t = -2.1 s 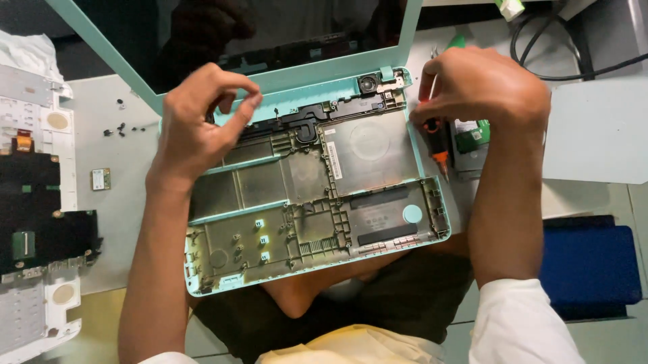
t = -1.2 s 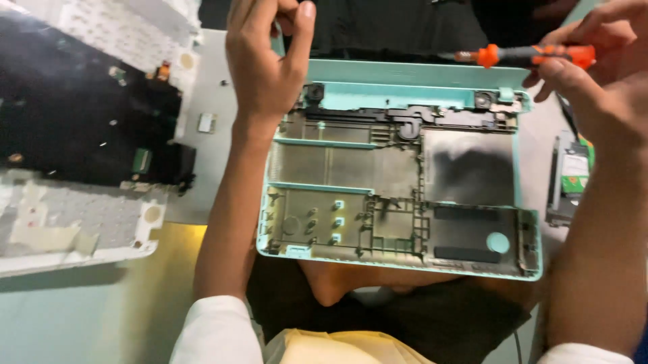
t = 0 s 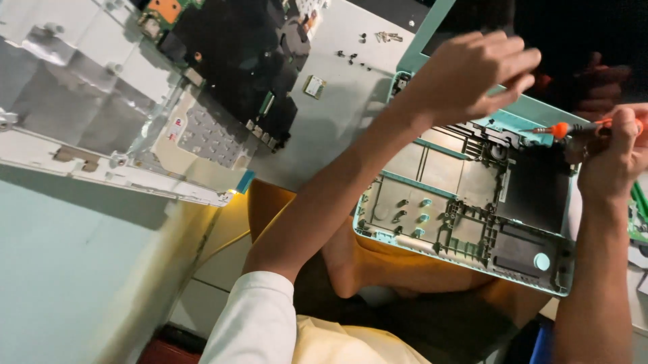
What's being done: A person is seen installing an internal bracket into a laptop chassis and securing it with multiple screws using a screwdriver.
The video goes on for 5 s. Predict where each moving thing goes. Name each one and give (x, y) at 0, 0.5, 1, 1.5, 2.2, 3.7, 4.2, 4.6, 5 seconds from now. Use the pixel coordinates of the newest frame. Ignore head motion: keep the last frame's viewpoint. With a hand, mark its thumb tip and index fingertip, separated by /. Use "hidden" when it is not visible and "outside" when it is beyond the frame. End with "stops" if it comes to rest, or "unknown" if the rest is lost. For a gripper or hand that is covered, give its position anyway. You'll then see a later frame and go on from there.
orange and black screwdriver: (579, 129) (573, 130) (572, 139) (557, 145) (575, 142) (599, 150) (610, 148) stops
small black screw: hidden hidden hidden hidden hidden (540, 141) (548, 136) (545, 132) (552, 134)
left hand: (525, 75)/(532, 63) (372, 53)/(378, 52) (352, 37)/(357, 28) (363, 35)/(361, 39) (477, 167)/(477, 166) (536, 151)/(536, 141) (541, 142)/(537, 139) (539, 135)/(536, 135) (548, 133)/(553, 133)
right hand: (624, 110)/(609, 121) (601, 113)/(597, 122) (594, 122)/(593, 128) (570, 131)/(574, 130) (590, 127)/(589, 133) (635, 137)/(624, 140) (645, 136)/(635, 138) stops

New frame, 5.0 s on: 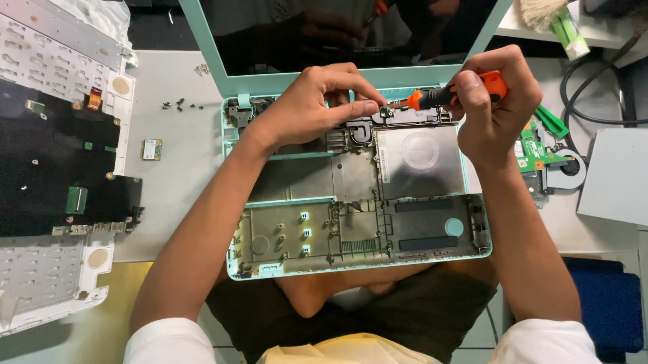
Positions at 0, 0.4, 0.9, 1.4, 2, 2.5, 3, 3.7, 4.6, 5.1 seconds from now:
orange and black screwdriver: (446, 96) (444, 94) (441, 91) (430, 84) (426, 78) (411, 69) (429, 76) (426, 74) (419, 81) (496, 58)
small black screw: (385, 106) (383, 104) (379, 101) (370, 80) (366, 75) (349, 52) (366, 67) (364, 65) (364, 68) (425, 81)
left hand: (377, 108)/(385, 105) (377, 113)/(385, 100) (375, 108)/(375, 105) (367, 85)/(370, 81) (363, 78)/(367, 70) (361, 70)/(364, 66) (360, 71)/(365, 62) (361, 72)/(364, 66) (361, 70)/(361, 66) (374, 83)/(369, 84)
right hand: (469, 71)/(467, 78) (467, 70)/(465, 77) (465, 68)/(463, 75) (454, 85)/(453, 75) (442, 80)/(449, 68) (421, 81)/(431, 74) (442, 75)/(446, 70) (437, 75)/(440, 72) (424, 77)/(430, 69) (491, 48)/(493, 51)

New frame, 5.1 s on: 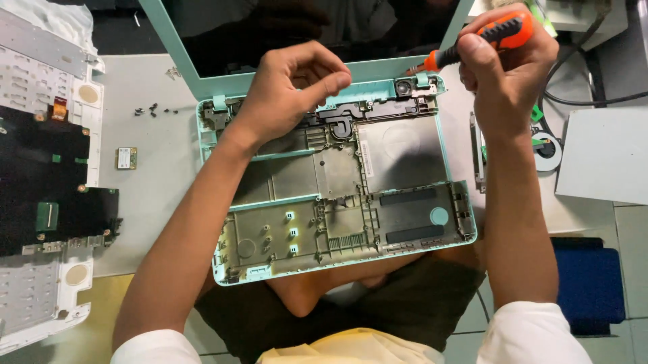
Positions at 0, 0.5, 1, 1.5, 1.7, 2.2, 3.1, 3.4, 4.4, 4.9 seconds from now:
orange and black screwdriver: (468, 48) (417, 72) (411, 75) (394, 66) (384, 61) (380, 58) (388, 68) (384, 66) (383, 59) (381, 61)
small black screw: (400, 74) (372, 101) (371, 106) stops
left hand: (350, 78)/(345, 80) (347, 88)/(341, 90) (348, 93)/(344, 90) (345, 87)/(341, 88) (346, 84)/(340, 86) (348, 93)/(347, 94) (352, 92)/(345, 91) (351, 92)/(346, 89) (349, 92)/(344, 89) (341, 71)/(335, 82)
right hand: (461, 38)/(464, 41) (405, 68)/(414, 67) (396, 75)/(409, 72) (388, 74)/(389, 45) (365, 76)/(385, 53) (365, 44)/(397, 39) (379, 71)/(381, 42) (375, 70)/(378, 39) (362, 50)/(408, 55) (371, 59)/(389, 46)

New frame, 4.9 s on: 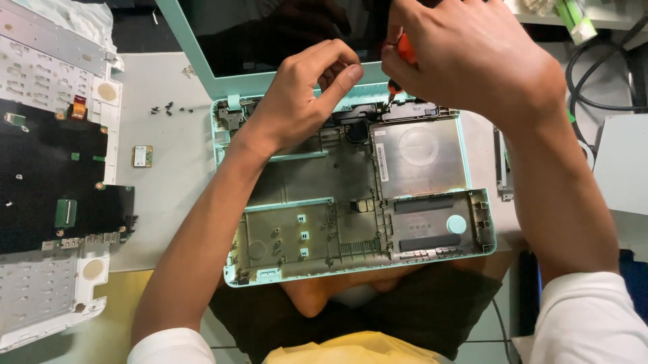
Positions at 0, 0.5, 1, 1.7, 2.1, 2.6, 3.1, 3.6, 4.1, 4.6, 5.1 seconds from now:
orange and black screwdriver: (402, 59) (405, 59) (396, 57) (404, 57) (407, 62) (401, 68) (411, 64) (430, 88) (392, 132) (411, 118) (436, 84)
small black screw: (334, 166) (334, 166) (334, 166) (334, 166) (334, 166) (334, 166) (334, 166) (334, 166) (334, 166) (350, 148) (364, 104)
left hand: (359, 70)/(353, 81) (363, 71)/(355, 84) (363, 74)/(353, 87) (367, 78)/(358, 89) (368, 78)/(360, 89) (366, 77)/(357, 91) (365, 76)/(357, 89) (358, 70)/(348, 89) (356, 87)/(349, 98) (343, 112)/(351, 120) (364, 114)/(359, 106)
right hand: (392, 57)/(411, 42) (390, 58)/(412, 50) (369, 48)/(420, 56) (376, 53)/(420, 48) (379, 68)/(439, 61) (399, 75)/(412, 64) (407, 83)/(431, 68) (408, 116)/(413, 91) (380, 150)/(384, 135) (389, 134)/(401, 118) (411, 94)/(428, 80)

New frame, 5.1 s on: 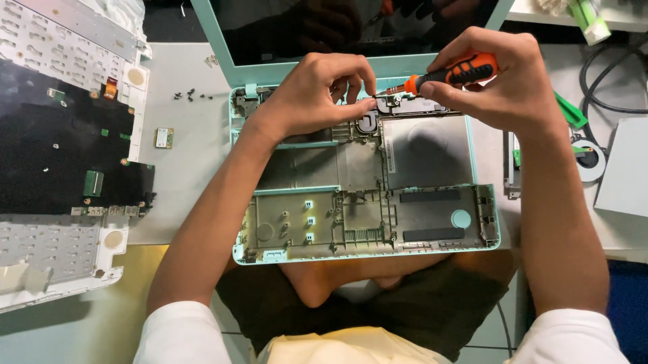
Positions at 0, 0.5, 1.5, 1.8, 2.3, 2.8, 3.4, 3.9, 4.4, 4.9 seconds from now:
orange and black screwdriver: (443, 78) (445, 74) (448, 67) (446, 69) (440, 75) (426, 83) (402, 76) (294, 72) (278, 79) (273, 80)
small black screw: (374, 95) (377, 90) (376, 78) (376, 79) (373, 81) (369, 74) (334, 91) (268, 114) (259, 119) (262, 125)
left hand: (373, 105)/(368, 97) (378, 95)/(366, 96) (378, 83)/(369, 87) (377, 84)/(370, 87) (375, 85)/(369, 88) (372, 77)/(363, 83) (255, 6)/(292, 38) (201, 16)/(228, 28) unknown
right hand: (419, 87)/(437, 73) (421, 83)/(438, 69) (425, 76)/(444, 59) (425, 79)/(441, 62) (423, 81)/(434, 70) (405, 81)/(415, 78) (394, 76)/(404, 66) (293, 73)/(295, 69) (278, 88)/(276, 73) (251, 77)/(298, 69)

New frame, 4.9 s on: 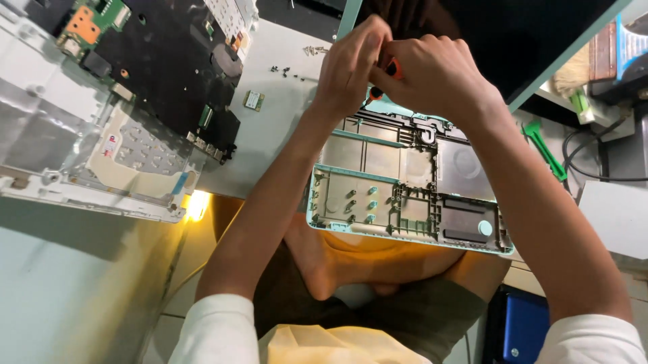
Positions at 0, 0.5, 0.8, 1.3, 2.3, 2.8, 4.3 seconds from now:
orange and black screwdriver: (386, 77) (384, 65) (383, 68) (384, 70) (379, 72) (373, 71) (383, 81)
left hand: (377, 34)/(385, 51) (388, 95)/(378, 88) (388, 97)/(376, 85) (386, 96)/(380, 80) (373, 92)/(382, 87) (371, 94)/(377, 83) (389, 97)/(387, 89)
right hand: (373, 69)/(406, 75) (374, 66)/(395, 72) (362, 64)/(395, 68) (373, 64)/(384, 54) (361, 67)/(382, 57) (358, 59)/(394, 64) (360, 54)/(397, 64)

